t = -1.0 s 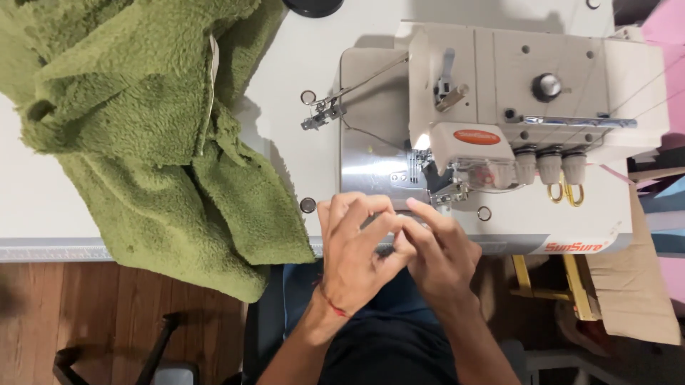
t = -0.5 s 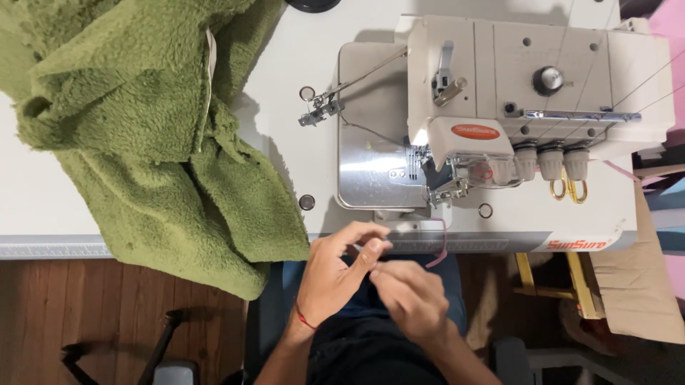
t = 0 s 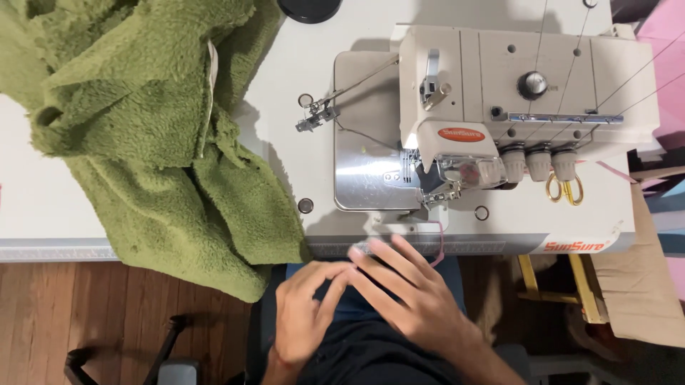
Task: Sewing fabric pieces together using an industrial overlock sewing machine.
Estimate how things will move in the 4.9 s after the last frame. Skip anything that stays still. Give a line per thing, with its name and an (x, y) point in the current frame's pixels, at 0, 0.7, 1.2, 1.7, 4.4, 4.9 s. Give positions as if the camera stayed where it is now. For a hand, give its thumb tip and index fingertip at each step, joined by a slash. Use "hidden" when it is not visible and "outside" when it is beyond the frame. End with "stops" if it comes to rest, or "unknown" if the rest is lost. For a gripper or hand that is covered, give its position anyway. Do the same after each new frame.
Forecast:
thin sewing thread: (351, 267) (364, 254) (346, 241) (388, 203) hidden (403, 159)
left hand: (348, 275)/(347, 265) (341, 260)/(344, 267) (314, 257)/(316, 255) (353, 203)/(361, 182) (381, 207)/(392, 184) (376, 144)/(373, 119)
right hand: (365, 285)/(367, 276) (369, 255)/(375, 252) (374, 236)/(384, 245) (374, 245)/(413, 241) (427, 237)/(434, 233) (407, 165)/(416, 155)

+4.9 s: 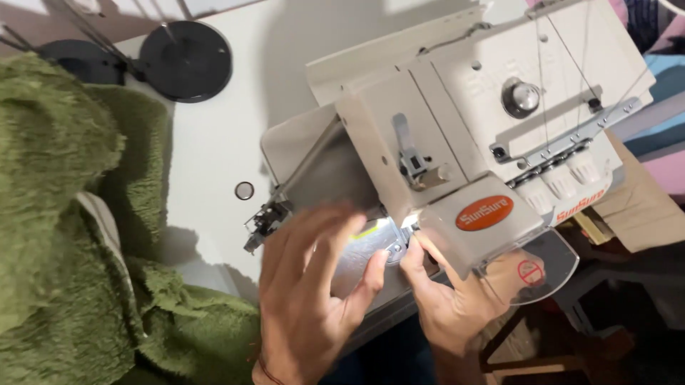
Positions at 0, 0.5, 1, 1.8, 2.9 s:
thin sewing thread: (409, 237) (403, 226) (402, 229) (403, 228) (396, 226)
left hand: (380, 250)/(364, 226) (396, 225)/(373, 199) (396, 221)/(371, 202) (403, 222)/(374, 202) (387, 227)/(365, 209)

